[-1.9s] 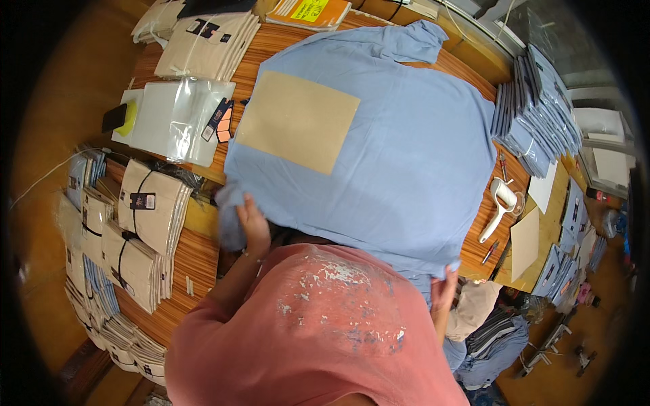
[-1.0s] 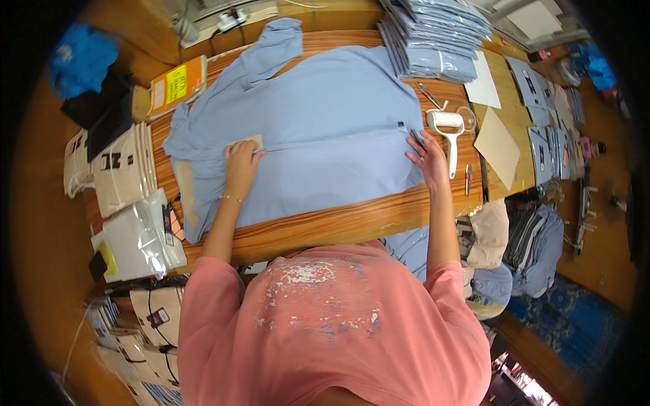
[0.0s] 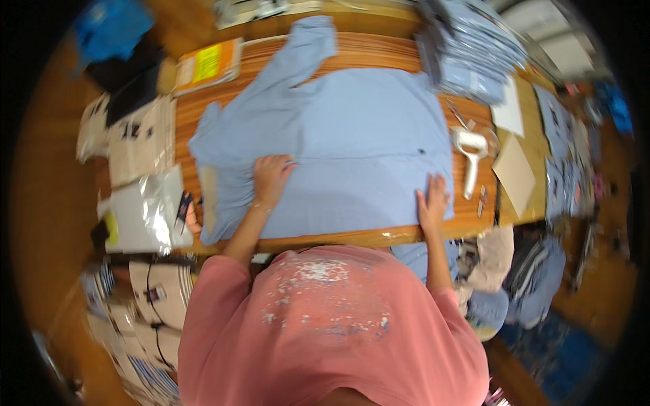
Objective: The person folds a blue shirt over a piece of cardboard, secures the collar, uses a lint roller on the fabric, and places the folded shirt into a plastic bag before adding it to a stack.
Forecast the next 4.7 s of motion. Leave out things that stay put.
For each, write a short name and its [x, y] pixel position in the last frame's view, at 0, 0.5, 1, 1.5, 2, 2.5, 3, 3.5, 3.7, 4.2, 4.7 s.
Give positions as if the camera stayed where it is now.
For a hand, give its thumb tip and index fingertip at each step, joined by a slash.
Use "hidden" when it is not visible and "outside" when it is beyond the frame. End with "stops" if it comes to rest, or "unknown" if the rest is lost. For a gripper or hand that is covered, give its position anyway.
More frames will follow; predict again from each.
light blue shirt: [325, 152] [308, 155] [283, 161] [286, 176] [322, 164] [328, 158] [334, 151] [343, 183] [338, 190] [349, 191] [352, 190]
left hand: [295, 166]/[289, 158] [229, 182]/[218, 178] [234, 185]/[221, 175] [242, 201]/[241, 193] [227, 216]/[231, 212] [206, 242]/[204, 237] [267, 85]/[255, 79] [217, 182]/[214, 174] [246, 216]/[234, 212] [302, 228]/[300, 224] [315, 193]/[318, 176]
right hand: [419, 189]/[434, 173] [210, 150]/[214, 134] [232, 59]/[236, 48] [302, 102]/[302, 94] [392, 203]/[392, 198] [407, 215]/[404, 202] [408, 82]/[404, 75] [464, 175]/[464, 168] [451, 205]/[451, 199] [455, 217]/[453, 211] [431, 162]/[433, 149]

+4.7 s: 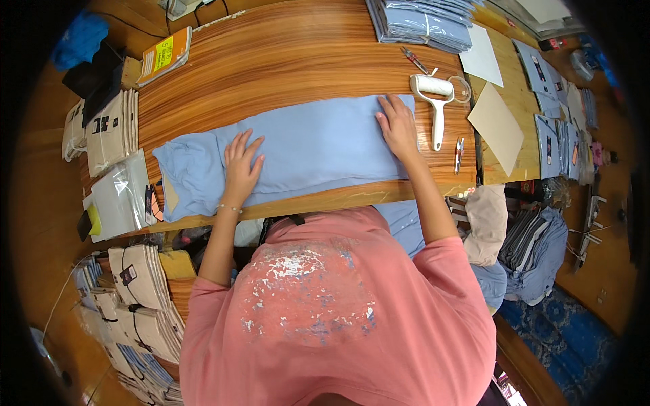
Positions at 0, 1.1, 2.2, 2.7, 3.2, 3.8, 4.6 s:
light blue shirt: [300, 150] [243, 167] [258, 163] [271, 160] [275, 154] [266, 160] [265, 158]
left hand: [261, 157]/[262, 140] [122, 382]/[126, 381] [192, 166]/[188, 160] [175, 154]/[172, 152] [322, 166]/[318, 134] [302, 134]/[318, 132] [312, 135]/[301, 131]
right hand: [390, 114]/[391, 101] [183, 143]/[175, 143] [347, 143]/[352, 131] [362, 127]/[367, 119] [409, 142]/[427, 131] [356, 161]/[351, 146] [356, 148]/[356, 137]

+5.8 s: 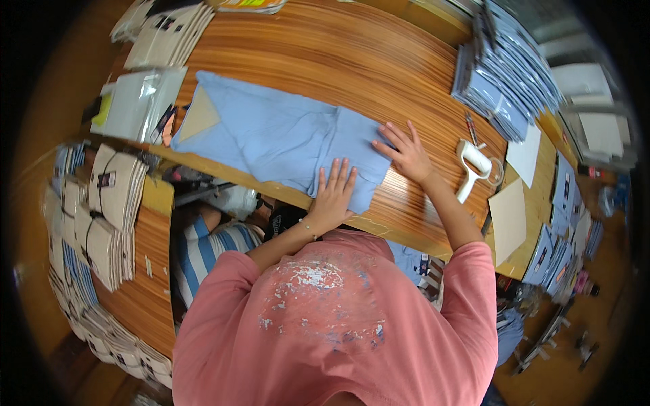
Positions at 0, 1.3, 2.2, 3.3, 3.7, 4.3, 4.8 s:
light blue shirt: [284, 137] [287, 132] [283, 130] [282, 128] [280, 127] [279, 128] [274, 124]
left hand: [355, 211]/[354, 169] [226, 133]/[224, 130] [218, 118]/[225, 127] [247, 152]/[242, 149] [251, 169]/[250, 170] [276, 190]/[270, 188] [262, 145]/[269, 132]
right hand: [395, 153]/[374, 140] [284, 71]/[283, 77] [282, 72]/[278, 74] [279, 73]/[276, 73] [278, 72]/[275, 72] [277, 73]/[274, 72] [275, 69]/[277, 61]

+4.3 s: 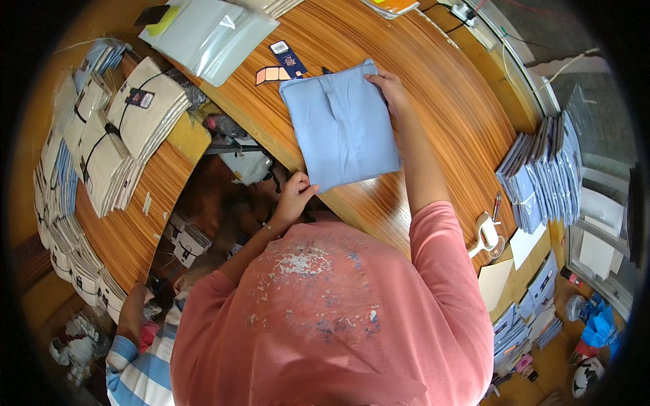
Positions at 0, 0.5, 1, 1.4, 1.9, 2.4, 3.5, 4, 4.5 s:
white lint roller: [485, 235] [485, 235] [485, 235] [485, 235] [486, 237] [331, 165] [371, 73] [474, 223] [471, 230]
left hand: [318, 186]/[312, 181] [327, 140]/[340, 132] [326, 131]/[326, 129] [329, 168]/[342, 152] [347, 185]/[362, 168] [364, 200]/[376, 174] [365, 197]/[377, 181] [327, 94]/[321, 70] [341, 139]/[344, 131]
right hand: [366, 77]/[362, 73] [371, 75]/[376, 68] [470, 268]/[475, 265] [491, 246]/[499, 245] [471, 243]/[481, 249] [338, 180]/[335, 169] [386, 86]/[380, 85] [455, 239]/[455, 234] [490, 196]/[496, 202]

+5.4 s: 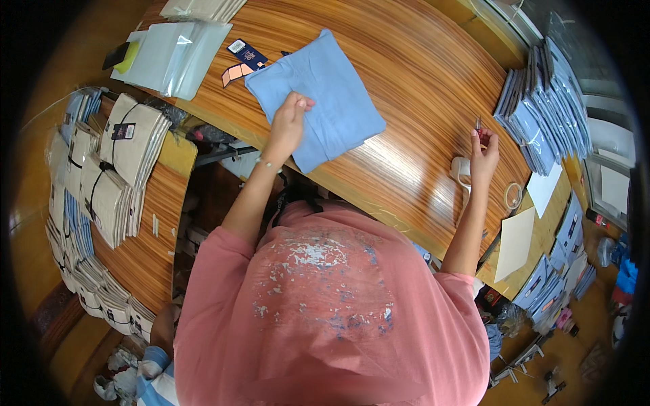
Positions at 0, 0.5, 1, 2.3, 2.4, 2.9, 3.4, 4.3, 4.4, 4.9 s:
light blue shirt: [317, 98] [317, 98] [321, 94] [335, 73] [355, 48] [343, 131] [342, 130] [345, 130] [345, 129] [339, 129]
red-handled thread snips: [481, 132] [504, 144] [498, 149] stops
left hand: [306, 101]/[307, 105] [346, 146]/[348, 124] [279, 64]/[286, 57] [279, 45]/[280, 35] [291, 29]/[293, 14] [274, 152]/[284, 156] [280, 153]/[276, 150] [282, 154]/[284, 147] [285, 153]/[285, 143] [302, 139]/[307, 112]
right hand: [474, 130]/[478, 131] [497, 133]/[507, 136] [322, 121]/[322, 109] [398, 33]/[394, 28] [435, 48]/[431, 40] [359, 205]/[350, 197] [356, 198]/[360, 198] [358, 195]/[362, 184] [360, 192]/[366, 183] [384, 169]/[388, 163]

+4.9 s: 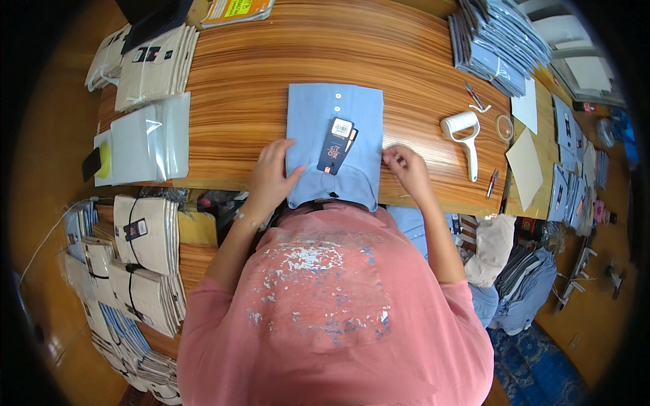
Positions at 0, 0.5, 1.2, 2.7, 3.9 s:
red-handled thread snips: [473, 94] [473, 94] [465, 81] [334, 153] [354, 126]
left hand: [306, 169]/[299, 143] [332, 155]/[335, 129] [347, 110]/[352, 109] [340, 122]/[341, 117] [345, 114]/[343, 110]
right hand: [387, 160]/[387, 154] [405, 122]/[407, 114] [460, 81]/[467, 81] [325, 162]/[332, 149] [345, 130]/[350, 125]

